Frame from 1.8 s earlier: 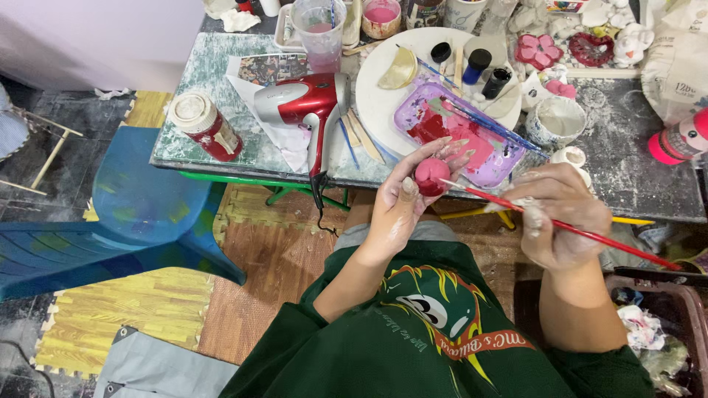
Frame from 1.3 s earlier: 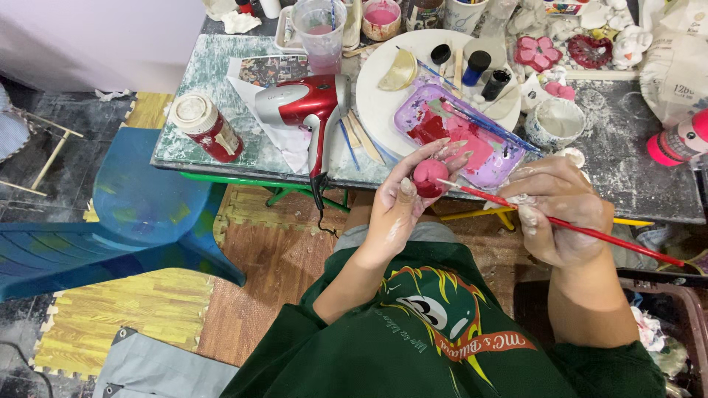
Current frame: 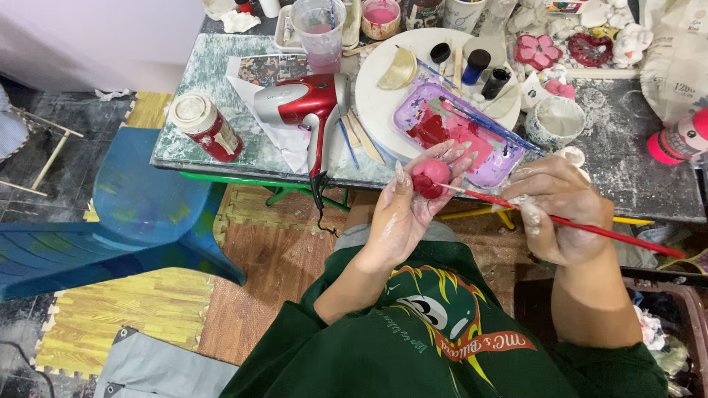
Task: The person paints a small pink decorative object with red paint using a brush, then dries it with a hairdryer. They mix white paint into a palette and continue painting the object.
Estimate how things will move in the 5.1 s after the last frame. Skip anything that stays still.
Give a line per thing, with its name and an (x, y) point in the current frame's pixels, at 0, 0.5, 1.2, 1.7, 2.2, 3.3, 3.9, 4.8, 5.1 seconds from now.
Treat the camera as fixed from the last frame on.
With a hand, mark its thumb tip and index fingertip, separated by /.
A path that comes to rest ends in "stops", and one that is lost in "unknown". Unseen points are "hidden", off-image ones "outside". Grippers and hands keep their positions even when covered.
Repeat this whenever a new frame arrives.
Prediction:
small pink octopus figurine: (430, 178) (428, 178) (424, 181) (421, 182) (418, 188) (419, 188) (393, 162) (406, 171) (409, 175)
long red paintbrush: (560, 220) (559, 219) (552, 231) (540, 244) (541, 254) (543, 229) (523, 149) (530, 192) (522, 188)
left hand: (400, 167)/(444, 146) (393, 159)/(449, 146) (401, 160)/(449, 145) (402, 159)/(439, 148) (401, 162)/(431, 169) (403, 161)/(435, 155) (376, 147)/(401, 131) (389, 153)/(420, 135) (391, 154)/(425, 137)
right hand: (527, 200)/(543, 200) (524, 199)/(528, 209) (532, 219)/(538, 215) (524, 235)/(539, 228) (527, 243)/(540, 235) (522, 214)/(542, 213) (501, 143)/(505, 148) (509, 173)/(521, 178) (493, 169)/(494, 183)

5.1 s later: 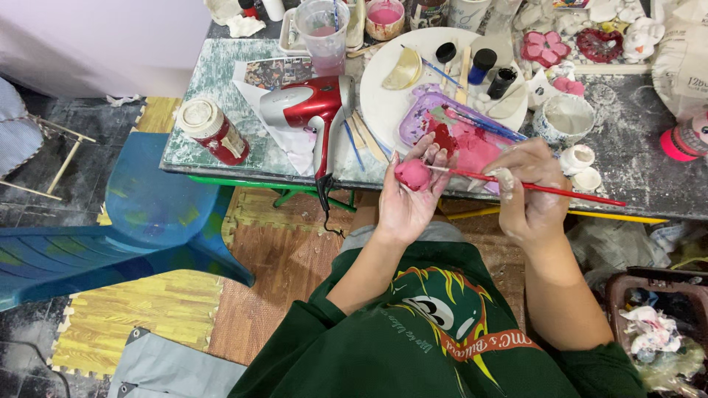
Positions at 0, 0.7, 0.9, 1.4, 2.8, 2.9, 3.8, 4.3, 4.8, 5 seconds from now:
small pink octopus figurine: (413, 175) (414, 177) (415, 178) (406, 169) (392, 167) (373, 167) (275, 181) (285, 174) (292, 168) (299, 162)
long red paintbrush: (527, 186) (513, 189) (510, 194) (591, 183) hidden hidden hidden hidden hidden hidden
red and silver hairdryer: (313, 107) (313, 107) (313, 107) (313, 107) (313, 107) (313, 107) (332, 90) (333, 98) (407, 57) (440, 61)
left hand: (394, 153)/(428, 136) (395, 155)/(431, 140) (396, 156)/(429, 141) (387, 152)/(417, 137) (368, 162)/(390, 130) (349, 162)/(367, 129) (254, 185)/(256, 156) (262, 176)/(267, 147) (270, 169)/(274, 140) (278, 164)/(284, 133)
right hand: (497, 167)/(498, 181) (492, 170)/(498, 175) (482, 176)/(494, 181) (553, 157)/(556, 158) (405, 196)/(430, 148) (407, 187)/(426, 149) (335, 132)/(355, 109) (337, 138)/(342, 133) (435, 168)/(378, 153) (438, 166)/(402, 151)

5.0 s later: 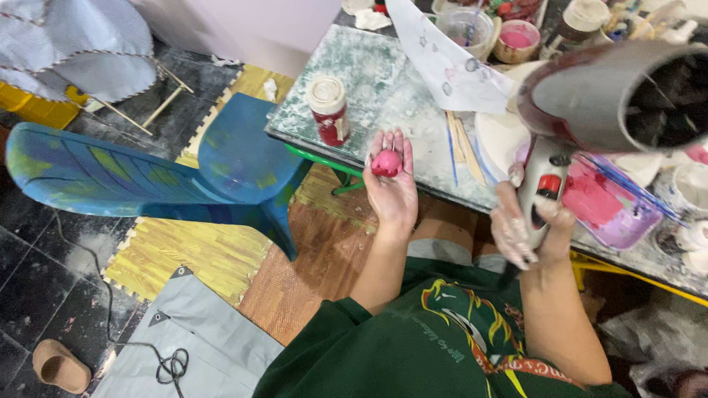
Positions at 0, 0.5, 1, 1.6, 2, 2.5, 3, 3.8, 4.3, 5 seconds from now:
small pink octopus figurine: (386, 164) (406, 162) (413, 165) (413, 167) (416, 168) (422, 170) (426, 172) (424, 172) (430, 168) (423, 168)
red and silver hairdryer: (597, 105) (653, 114) (620, 129) (522, 154) (516, 164) (516, 175) (527, 174) (523, 145) (554, 130) (639, 70)
left hand: (367, 159)/(380, 132) (388, 158)/(402, 130) (394, 158)/(411, 130) (399, 162)/(417, 132) (402, 163)/(417, 132) (404, 165)/(422, 133) (406, 169)/(424, 137) (406, 169)/(422, 135) (405, 166)/(425, 134) (404, 157)/(428, 133)
right hand: (554, 209)/(514, 183) (611, 214)/(567, 206) (555, 198)/(599, 174) (527, 206)/(564, 200) (525, 213)/(571, 188) (532, 205)/(576, 184) (545, 196)/(583, 178) (544, 195)/(584, 178) (561, 187)/(597, 173) (573, 157)/(580, 138)

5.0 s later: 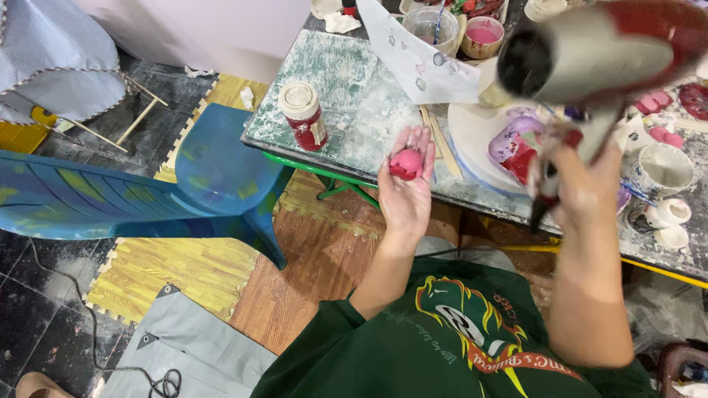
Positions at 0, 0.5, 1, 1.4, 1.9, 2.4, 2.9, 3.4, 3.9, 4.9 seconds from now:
small pink octopus figurine: (405, 165) (382, 162) (367, 162) (376, 161) (436, 171) (479, 185) (520, 201) (541, 213) (542, 212) (634, 209)
red and silver hairdryer: (603, 57) (465, 38) (401, 96) (395, 102) (392, 113) stops
left hand: (385, 156)/(408, 130) (359, 160)/(381, 129) (338, 164)/(365, 130) (357, 160)/(377, 129) (411, 158)/(433, 131) (442, 181)/(469, 139) (470, 187)/(504, 157) (506, 234)/(515, 175) (513, 230)/(541, 185) (597, 226)/(625, 180)
right hand: (548, 145)/(553, 126) (450, 105)/(454, 96) (399, 139)/(395, 133) (400, 141)/(398, 139) (449, 199)/(462, 150) (463, 209)/(488, 167) (490, 216)/(533, 185) (512, 230)/(554, 194) (516, 234)/(556, 193) (591, 227)/(677, 218)

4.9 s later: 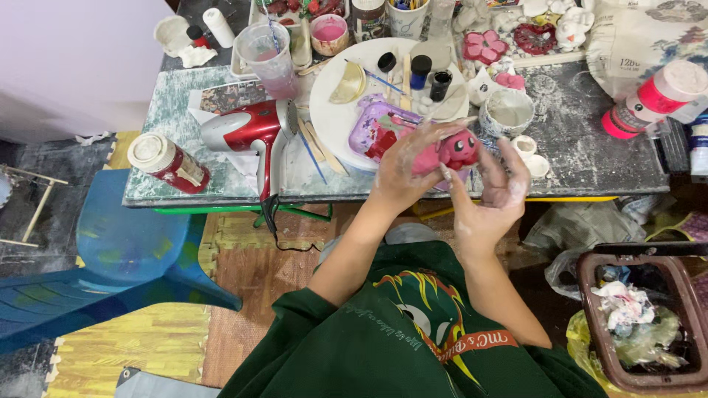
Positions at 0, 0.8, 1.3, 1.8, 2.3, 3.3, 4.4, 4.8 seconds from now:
small pink octopus figurine: (458, 149) (321, 146) (305, 149) (315, 160) (313, 162) (302, 163) stops
small open white paint jar: (522, 147) (522, 147) (522, 147) (522, 147) (522, 147) (522, 147) (337, 172) (331, 163)
left hand: (455, 171)/(455, 124) (337, 156)/(269, 121) (315, 159)/(270, 120) (318, 176)/(298, 136) (317, 175)/(297, 130) (389, 151)/(394, 139) (352, 175)/(332, 153) (343, 165)/(323, 143)
right hand: (449, 174)/(502, 144) (494, 151)/(503, 144) (478, 160)/(484, 152) (369, 208)/(362, 192) (364, 213)/(357, 201) (512, 166)/(556, 130) (492, 154)/(498, 144) (480, 123)/(486, 120)

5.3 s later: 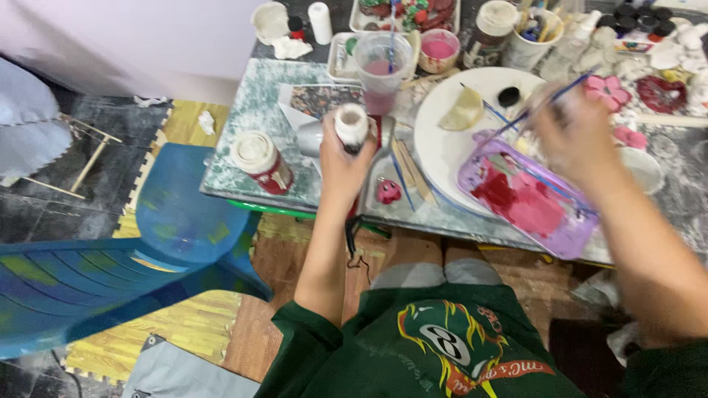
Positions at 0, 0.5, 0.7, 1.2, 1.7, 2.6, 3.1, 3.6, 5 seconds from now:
small open white paint jar: (351, 125) (357, 50) (358, 57) stops
blue paintbrush: (539, 107) (393, 40) (392, 41) (400, 19) (396, 45) (393, 44) (400, 44) (404, 51) (407, 47)
left hand: (373, 133)/(350, 112) (370, 56)/(347, 35) (371, 63)/(355, 43) (372, 66)/(358, 51) stops
right hand: (529, 99)/(531, 107) (387, 48)/(393, 46) (391, 42)/(394, 39) (398, 18)/(397, 14) (395, 40)/(399, 34) (387, 58)/(386, 53) (399, 50)/(402, 46) (400, 57)/(405, 50) (396, 43)/(405, 36)

